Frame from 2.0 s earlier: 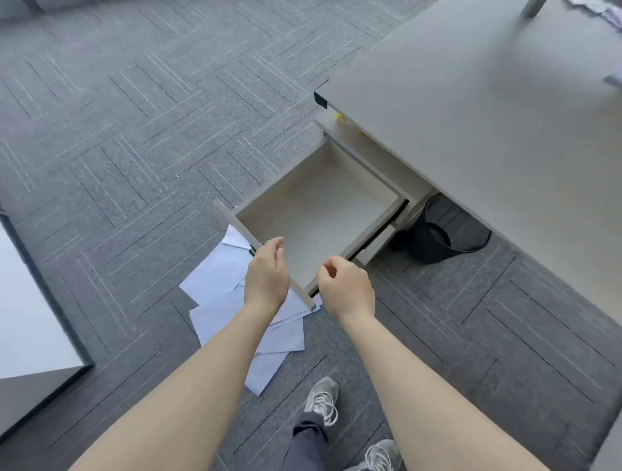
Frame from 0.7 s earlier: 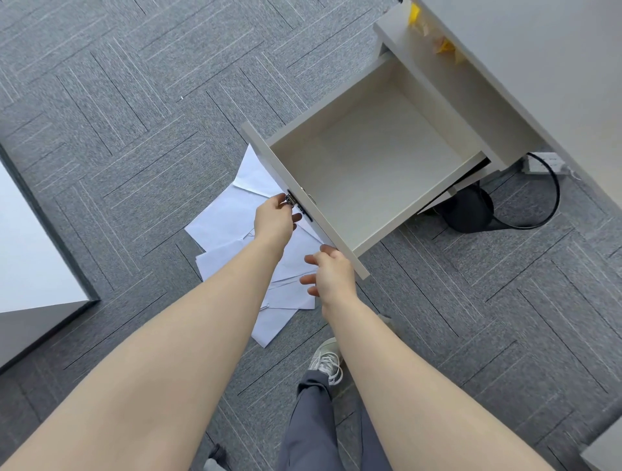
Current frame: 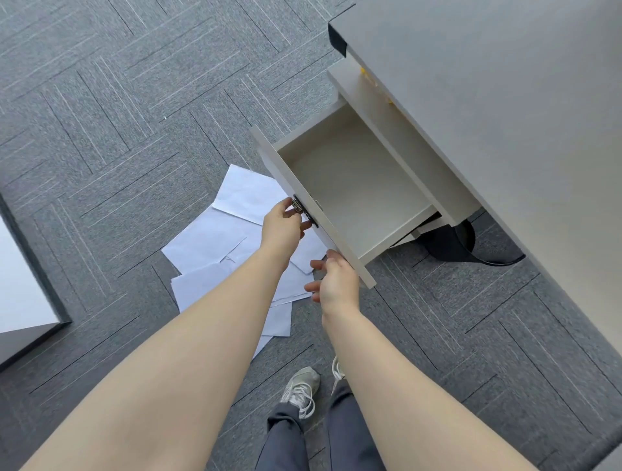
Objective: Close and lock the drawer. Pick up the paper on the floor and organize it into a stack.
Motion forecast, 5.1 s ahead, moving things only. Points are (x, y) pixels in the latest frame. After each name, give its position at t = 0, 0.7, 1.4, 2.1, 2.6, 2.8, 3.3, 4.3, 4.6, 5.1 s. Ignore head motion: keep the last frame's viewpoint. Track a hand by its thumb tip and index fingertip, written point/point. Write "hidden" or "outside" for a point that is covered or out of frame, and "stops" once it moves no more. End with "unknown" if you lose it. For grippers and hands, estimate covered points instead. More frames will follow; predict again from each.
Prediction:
grey wooden drawer: (345, 189) (369, 171) (380, 164) (379, 162) (382, 163) (382, 163) (382, 163) (382, 163) (382, 163) hidden
small drawer key: (294, 205) (350, 167) (374, 151) (374, 148) (374, 147) (372, 148) (371, 148) (355, 161) hidden hidden
left hand: (293, 223)/(296, 199) (345, 190)/(340, 164) (362, 179)/(360, 149) (364, 168)/(366, 147) (367, 156)/(357, 155) (360, 158)/(356, 157) (368, 151)/(360, 164) (221, 259)/(233, 269) (207, 298)/(219, 302) (233, 306)/(236, 307)
right hand: (332, 262)/(326, 250) (384, 222)/(375, 215) (409, 202)/(397, 197) (409, 203)/(398, 196) (406, 197)/(395, 193) (405, 197)/(392, 193) (403, 196)/(392, 191) (273, 248)/(265, 251) (250, 278)/(244, 280) (255, 285)/(253, 288)

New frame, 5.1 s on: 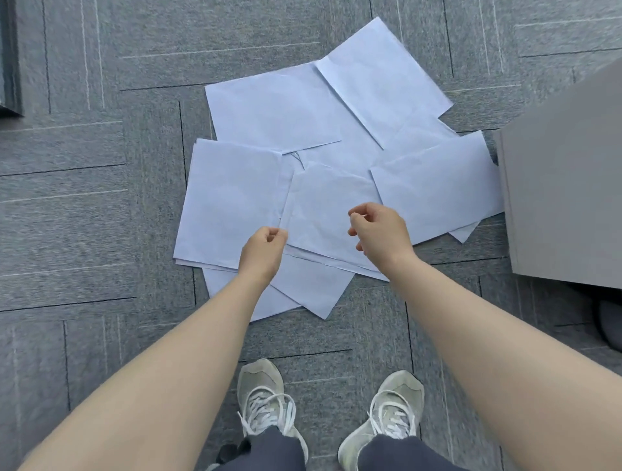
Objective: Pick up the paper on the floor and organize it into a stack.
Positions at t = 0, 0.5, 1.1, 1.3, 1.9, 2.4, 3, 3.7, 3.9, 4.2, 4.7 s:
stack of white paper: (335, 218) (335, 218) (347, 223) (350, 223) (323, 224) (346, 221) (303, 226) (313, 223) (309, 231) (321, 221) (343, 210)
white paper sheet: (437, 186) (437, 186) (443, 185) (446, 185) (373, 219) (349, 217) hidden hidden hidden hidden hidden
white paper sheet: (428, 136) (428, 136) (428, 136) (428, 136) (428, 136) (428, 136) (441, 175) (389, 177) (335, 196) (325, 214) (338, 211)
left hand: (284, 229)/(284, 234) (292, 213)/(280, 201) (311, 207)/(303, 208) (313, 214)/(314, 209) (299, 215)/(302, 209) (301, 228)/(301, 220) (255, 234)/(256, 225) (269, 231)/(270, 227) (259, 208)/(270, 218) (266, 201)/(278, 207) (286, 232)/(294, 223)
right hand: (355, 215)/(345, 218) (361, 217)/(359, 207) (392, 218)/(399, 192) (399, 216)/(402, 191) (327, 209)/(325, 200) (311, 202)/(304, 203) (401, 202)/(411, 173) (364, 200)/(354, 179) (323, 227)/(313, 219) (309, 241)/(298, 234) (316, 259)/(306, 233)

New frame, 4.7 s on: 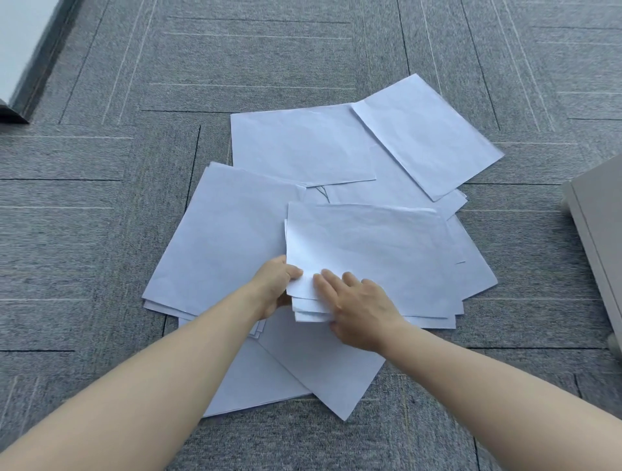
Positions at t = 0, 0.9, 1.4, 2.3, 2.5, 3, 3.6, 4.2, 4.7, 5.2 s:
stack of white paper: (371, 264) (348, 254) (346, 258) (359, 264) (374, 273) (366, 259) (391, 268) (397, 270) (418, 267) (420, 258)
white paper sheets: (222, 238) (232, 246) (221, 242) (237, 199) (301, 232) (367, 255) hidden hidden hidden hidden
white paper sheets: (251, 379) (251, 379) (251, 379) (251, 379) (251, 379) (251, 379) (271, 328) (307, 337) (322, 327) (272, 235)
left hand: (301, 277)/(312, 267) (202, 267)/(158, 264) (162, 271)/(159, 273) (197, 243)/(197, 238) (250, 264)/(251, 261) (254, 275)/(243, 266) (217, 286)/(215, 290) (294, 286)/(287, 274) (297, 295)/(294, 275) (217, 236)/(207, 225)
right hand: (338, 321)/(327, 283) (404, 309)/(382, 305) (417, 285)/(408, 253) (415, 282)/(409, 260) (400, 264)/(396, 266) (397, 279)/(397, 270) (426, 285)/(423, 272) (431, 289)/(429, 282) (457, 288)/(452, 276) (461, 280)/(453, 273)

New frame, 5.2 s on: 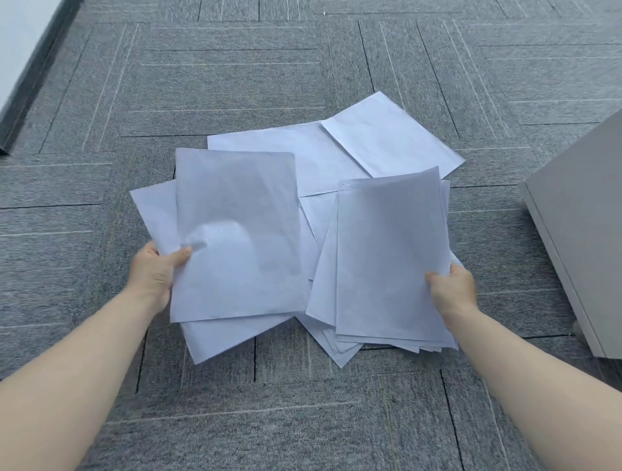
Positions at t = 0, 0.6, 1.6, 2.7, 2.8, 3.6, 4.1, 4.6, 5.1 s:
stack of white paper: (392, 260) (375, 292) (365, 267) (366, 270) (366, 270) (341, 265) (320, 282) (316, 274) (329, 273)
white paper sheets: (238, 243) (308, 232) (366, 255) hidden hidden hidden hidden hidden hidden
white paper sheets: (231, 232) (231, 232) (231, 232) (250, 224) (239, 218) (185, 195) (273, 261) (304, 266) (327, 268)
left hand: (194, 251)/(184, 241) (262, 244)/(262, 233) (220, 248)/(189, 241) (222, 243)/(208, 247) (206, 243)/(196, 246) (178, 242)/(172, 243) (264, 290)/(259, 291) (298, 310)/(295, 308) (263, 259)/(243, 252)
right hand: (430, 278)/(423, 272) (392, 285)/(382, 277) (399, 280)/(399, 271) (400, 282)/(401, 274) (399, 281)/(402, 273) (374, 280)/(374, 273) (348, 265)/(343, 265) (346, 273)/(349, 271) (375, 281)/(368, 272)

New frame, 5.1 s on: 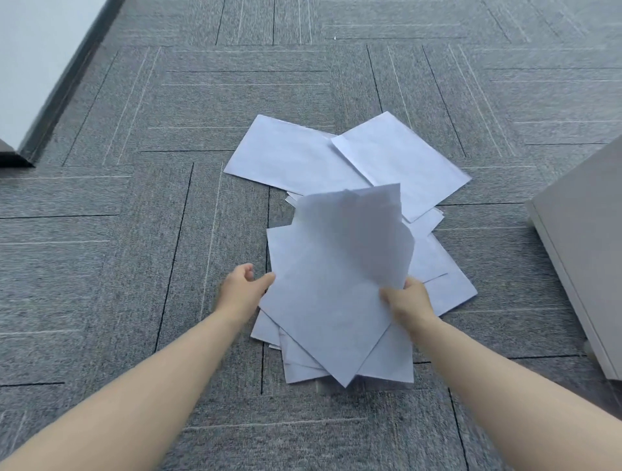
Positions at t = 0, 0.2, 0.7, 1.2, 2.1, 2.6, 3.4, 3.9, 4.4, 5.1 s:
stack of white paper: (337, 286) (333, 276) (301, 286) (263, 275) (257, 278) (251, 270) (199, 271) (256, 280) (286, 282) (294, 280)
white paper sheets: (439, 274) (439, 274) (439, 274) (439, 274) (387, 266) (401, 267) (400, 243) (360, 232) (329, 254) (308, 261)
left hand: (273, 272)/(253, 264) (281, 263)/(260, 262) (259, 293)/(258, 281) (226, 293)/(224, 285) (221, 296)/(221, 286) (217, 291)/(215, 286) (188, 298)/(178, 302) (238, 297)/(229, 295) (260, 288)/(260, 287) (249, 289)/(251, 287)
right hand: (383, 296)/(376, 286) (377, 289)/(373, 281) (376, 246)/(373, 257) (416, 255)/(456, 249) (415, 256)/(417, 265) (446, 263)/(442, 259) (470, 263)/(469, 259) (405, 270)/(400, 267) (354, 305)/(353, 302) (382, 276)/(373, 284)

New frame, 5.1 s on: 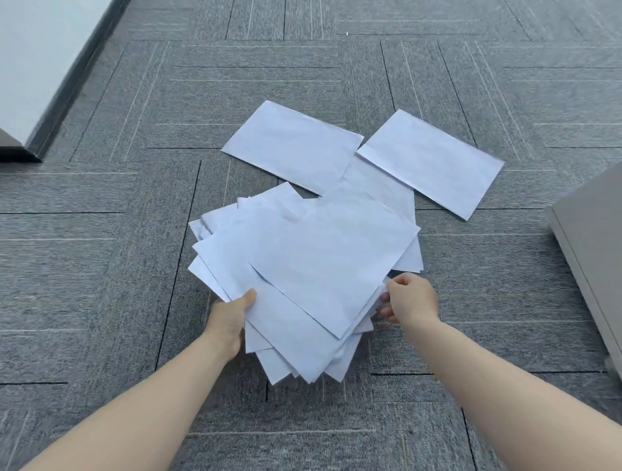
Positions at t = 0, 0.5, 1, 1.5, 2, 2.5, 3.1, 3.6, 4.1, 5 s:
stack of white paper: (301, 284) (298, 299) (302, 303) (290, 303) (290, 303) (282, 304) (265, 302) (270, 292) (284, 272) (281, 267)
white paper sheets: (321, 272) (322, 274) (307, 299) hidden hidden hidden hidden hidden hidden hidden
white paper sheets: (387, 199) (387, 199) (387, 199) (387, 199) (387, 199) (352, 204) (336, 196) (232, 249) (275, 241) hidden
white paper sheets: (431, 163) (431, 163) (431, 163) (431, 163) (431, 163) (431, 163) (431, 163) (431, 163) (431, 163) (419, 145)
left hand: (256, 293)/(258, 290) (252, 303)/(255, 300) (257, 309)/(256, 303) (244, 303)/(243, 294) (243, 304)/(240, 294) (236, 303)/(234, 295) (217, 304)/(215, 298) (228, 263)/(231, 273) (246, 270)/(242, 266) (245, 267)/(240, 265)
right hand: (393, 283)/(384, 291) (381, 276)/(378, 279) (369, 267)/(370, 264) (391, 253)/(432, 248) (391, 251)/(431, 247) (392, 252)/(423, 249) (389, 257)/(390, 251) (333, 289)/(330, 289) (397, 212)/(396, 208) (424, 179)/(417, 183)

